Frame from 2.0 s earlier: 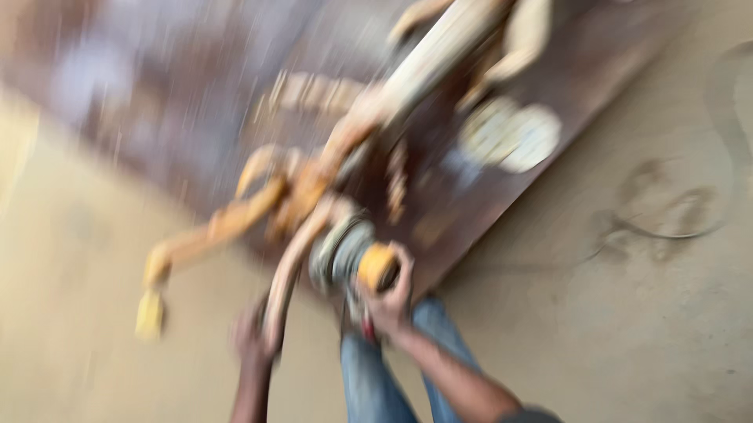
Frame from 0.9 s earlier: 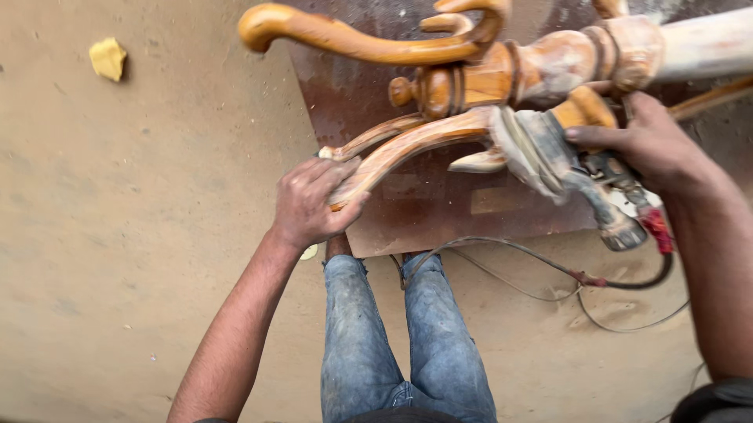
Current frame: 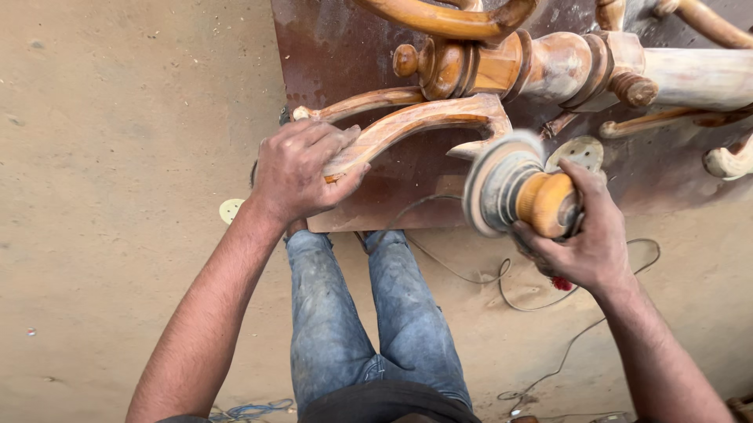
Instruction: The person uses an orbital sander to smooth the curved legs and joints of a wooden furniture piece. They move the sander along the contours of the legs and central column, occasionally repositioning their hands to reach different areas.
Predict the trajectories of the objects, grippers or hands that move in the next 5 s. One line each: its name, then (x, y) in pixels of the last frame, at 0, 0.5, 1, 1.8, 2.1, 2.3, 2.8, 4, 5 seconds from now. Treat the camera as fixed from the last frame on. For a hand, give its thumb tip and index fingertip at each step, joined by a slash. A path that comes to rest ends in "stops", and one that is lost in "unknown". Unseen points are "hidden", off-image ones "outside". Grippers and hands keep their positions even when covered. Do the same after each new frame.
orbital sander with orange top: (526, 194) (549, 150) (506, 190) (532, 174) (505, 186) (422, 199) (461, 180) (425, 237) (538, 199)
left hand: (358, 163)/(352, 132) (362, 170)/(356, 140) (347, 162)/(348, 137) (339, 163)/(338, 135) (337, 163)/(337, 136) (340, 158)/(340, 132) (332, 154)/(337, 131) (332, 152)/(333, 126) (363, 175)/(363, 145)
right hand: (520, 229)/(567, 162) (569, 153)/(561, 109) (487, 211)/(551, 190) (544, 188)/(566, 143) (466, 213)/(534, 191) (389, 220)/(452, 210) (476, 198)/(487, 181) (405, 261)/(466, 237) (538, 208)/(591, 184)

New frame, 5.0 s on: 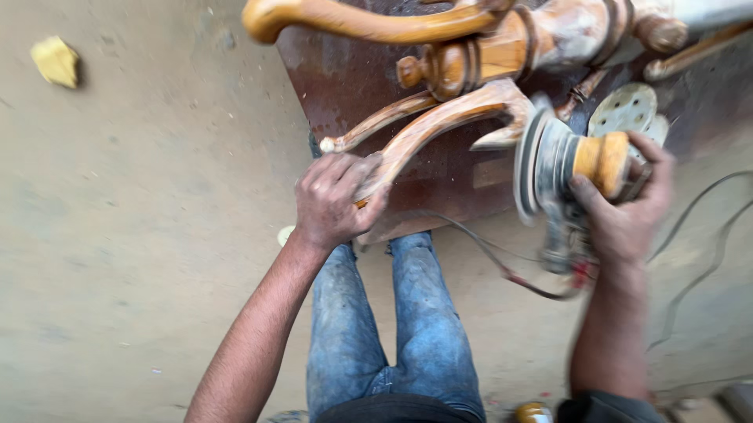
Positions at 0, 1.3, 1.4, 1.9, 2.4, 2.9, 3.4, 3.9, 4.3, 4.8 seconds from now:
orbital sander with orange top: (571, 167) outside (553, 32) (563, 50) (505, 115) (542, 76) (480, 119) (519, 100) (544, 83) (540, 94)
left hand: (384, 184)/(377, 157) (385, 182)/(370, 148) (385, 184)/(370, 150) (385, 184)/(370, 152) (386, 184)/(372, 148) (390, 184)/(374, 147) (391, 183)/(378, 143) (399, 183)/(385, 147) stops
right hand: (572, 177)/(627, 137) (581, 60)/(652, 3) (549, 89)/(635, 20) (575, 81)/outside (516, 127)/(548, 32) (559, 86)/outside (501, 135)/(528, 45) (533, 116)/(563, 33) (553, 97)/(599, 4) (551, 108)/(585, 28)

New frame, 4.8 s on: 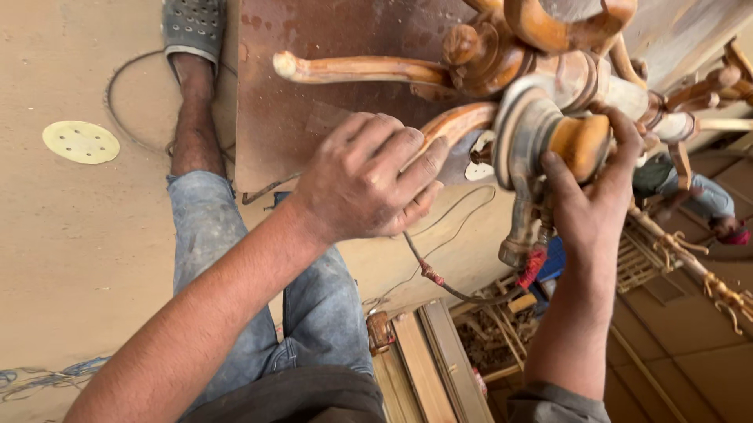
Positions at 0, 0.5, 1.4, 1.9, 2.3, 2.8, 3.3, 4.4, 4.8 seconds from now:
orbital sander with orange top: (547, 141) (536, 153) (563, 129) (559, 128) (564, 129) (565, 124) (562, 123) (549, 138) (544, 137)
right hand: (549, 156)/(611, 113) (542, 168)/(603, 124) (567, 141)/(636, 102) (567, 139)/(631, 103) (572, 139)/(637, 102) (571, 131)/(635, 98) (571, 134)/(636, 95) (556, 158)/(619, 111) (549, 155)/(610, 114)

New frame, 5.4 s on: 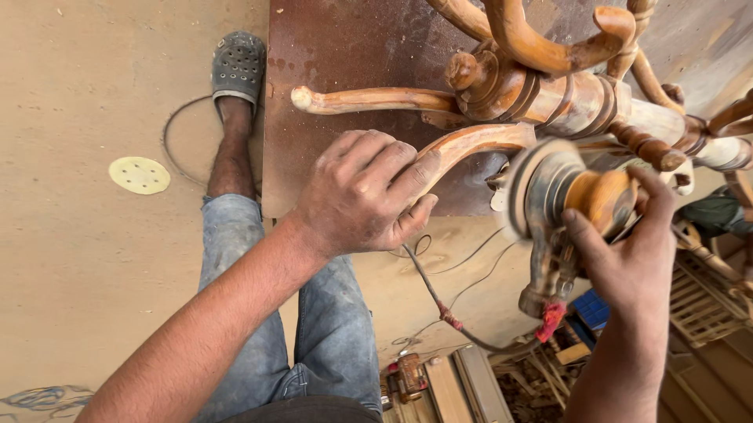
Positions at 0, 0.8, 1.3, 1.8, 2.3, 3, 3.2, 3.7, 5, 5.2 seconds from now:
orbital sander with orange top: (568, 200) (563, 171) (563, 164) (563, 165) (564, 164) (564, 163) (563, 179) (563, 167) (572, 95) (554, 60)
left hand: (427, 199)/(433, 154) (431, 193)/(435, 151) (434, 199)/(436, 152) (437, 199)/(435, 155) (434, 200)/(434, 156) (439, 201)/(437, 159) (437, 200)/(438, 156) (426, 198)/(432, 157) (418, 222)/(415, 140) (401, 202)/(401, 138)
right hand: (572, 214)/(638, 167) (572, 180)/(631, 137) (571, 176)/(633, 132) (572, 180)/(633, 133) (577, 182)/(635, 137) (572, 177)/(633, 131) (581, 186)/(630, 141) (572, 180)/(629, 136) (563, 119)/(593, 127) (547, 81)/(586, 107)

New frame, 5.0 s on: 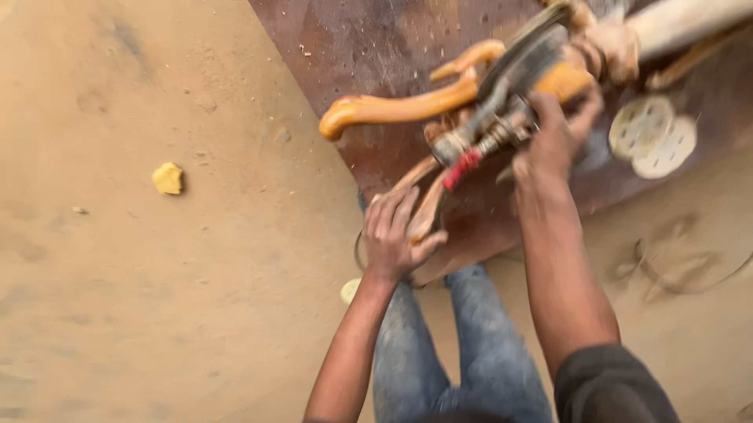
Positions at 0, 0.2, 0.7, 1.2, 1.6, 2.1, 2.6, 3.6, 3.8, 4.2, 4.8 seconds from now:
orbital sander with orange top: (535, 76) (502, 71) (476, 69) (487, 72) (508, 160) (545, 164) (544, 169) (525, 176) (509, 221) (549, 260) (499, 120)
sander power cord with red tape: (485, 286) (485, 286) (485, 286) (485, 286) (403, 283) (423, 270) (433, 276) (460, 284) (367, 307) (357, 306) (355, 183)
left hand: (449, 235)/(413, 191) (445, 228)/(416, 193) (434, 210)/(396, 167) (406, 221)/(412, 193) (390, 304)/(397, 285) (421, 292)/(427, 265) (433, 296)/(423, 287) (458, 302)/(439, 300) (393, 346)/(381, 322) (351, 326)/(342, 292) (362, 202)/(340, 199)
right hand: (535, 99)/(590, 73) (505, 86)/(570, 65) (473, 49)/(549, 70) (478, 72)/(552, 60) (508, 167)/(561, 131) (539, 170)/(588, 131) (540, 170)/(588, 130) (529, 169)/(578, 126) (509, 219)/(569, 201) (584, 281)/(559, 253) (522, 116)/(541, 126)

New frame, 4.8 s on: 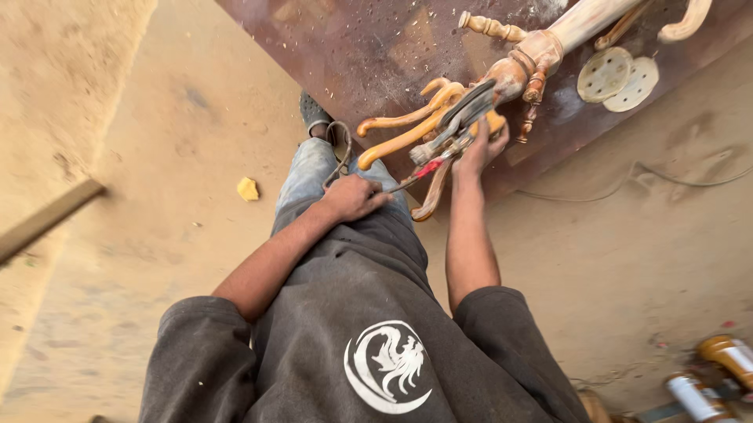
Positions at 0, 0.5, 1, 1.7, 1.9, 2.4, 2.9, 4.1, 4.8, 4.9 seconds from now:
orbital sander with orange top: (471, 118) (450, 115) (434, 131) (455, 94) (443, 105) (414, 151) (368, 166) (425, 123) (384, 143) (400, 133)
sander power cord with red tape: (386, 192) (379, 192) (358, 198) (370, 186) (373, 190) (345, 212) stops
left hand: (392, 200)/(379, 198) (367, 155)/(360, 134) (368, 161)/(363, 149) (364, 134)/(363, 151) (364, 129)/(365, 151) (348, 122)/(368, 142) (335, 117)/(368, 143) (268, 210)/(266, 206) (251, 193)/(243, 185) (253, 193)/(244, 184)
right hand: (483, 115)/(502, 113) (456, 109)/(490, 108) (435, 133)/(464, 131) (450, 93)/(493, 86) (435, 112)/(481, 100) (407, 156)/(442, 150) (355, 180)/(397, 164) (424, 138)/(439, 92) (392, 163)/(397, 124) (403, 151)/(415, 109)

